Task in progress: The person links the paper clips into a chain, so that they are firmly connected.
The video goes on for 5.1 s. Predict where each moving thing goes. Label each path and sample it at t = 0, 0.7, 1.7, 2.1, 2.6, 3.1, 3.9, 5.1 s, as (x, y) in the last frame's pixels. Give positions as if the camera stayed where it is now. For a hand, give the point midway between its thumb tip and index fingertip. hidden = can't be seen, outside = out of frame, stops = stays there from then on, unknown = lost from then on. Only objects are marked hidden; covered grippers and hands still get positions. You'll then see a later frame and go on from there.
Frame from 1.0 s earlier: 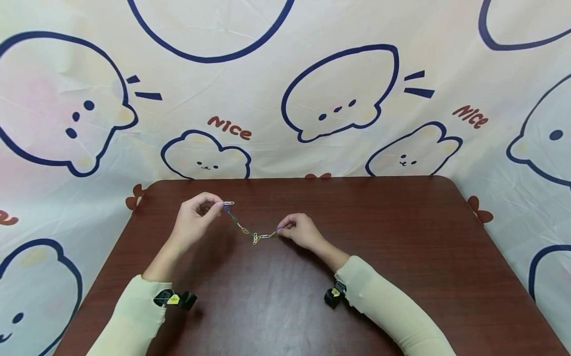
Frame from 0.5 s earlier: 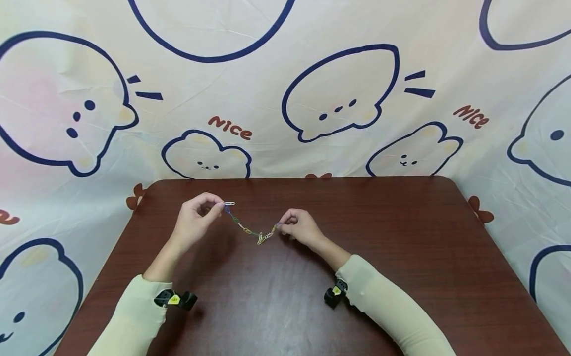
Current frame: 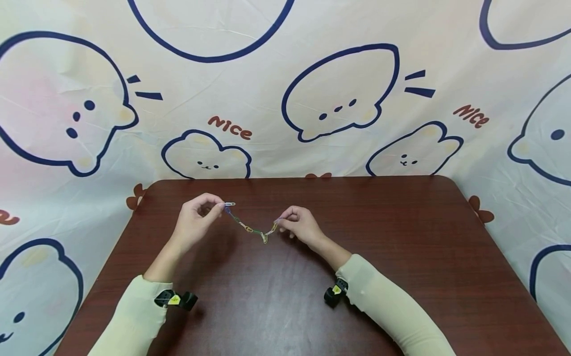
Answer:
colorful paper clip chain: (252, 226) (258, 225) (275, 220) (280, 218) (283, 217) (284, 217) stops
left hand: (218, 205) (227, 206) (247, 203) (255, 201) (266, 202) stops
right hand: (272, 222) (276, 215) (285, 209) (282, 203) (275, 201) (276, 201) (278, 200) (284, 202)

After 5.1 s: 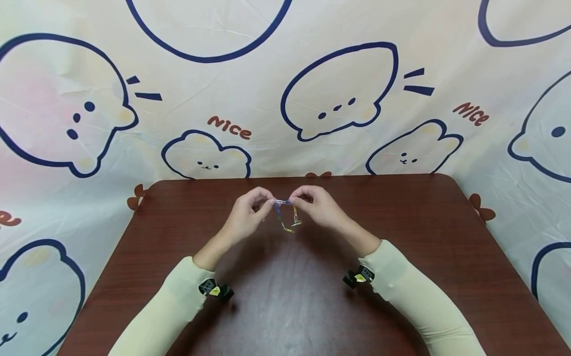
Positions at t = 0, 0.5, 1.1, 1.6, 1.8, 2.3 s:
colorful paper clip chain: (287, 217) (293, 219) (307, 229) (309, 223) (308, 221) (308, 216)
left hand: (269, 201) (277, 207) (294, 215) (295, 206) (294, 204) (295, 199)
right hand: (284, 201) (292, 205) (305, 216) (308, 205) (306, 201) (307, 198)

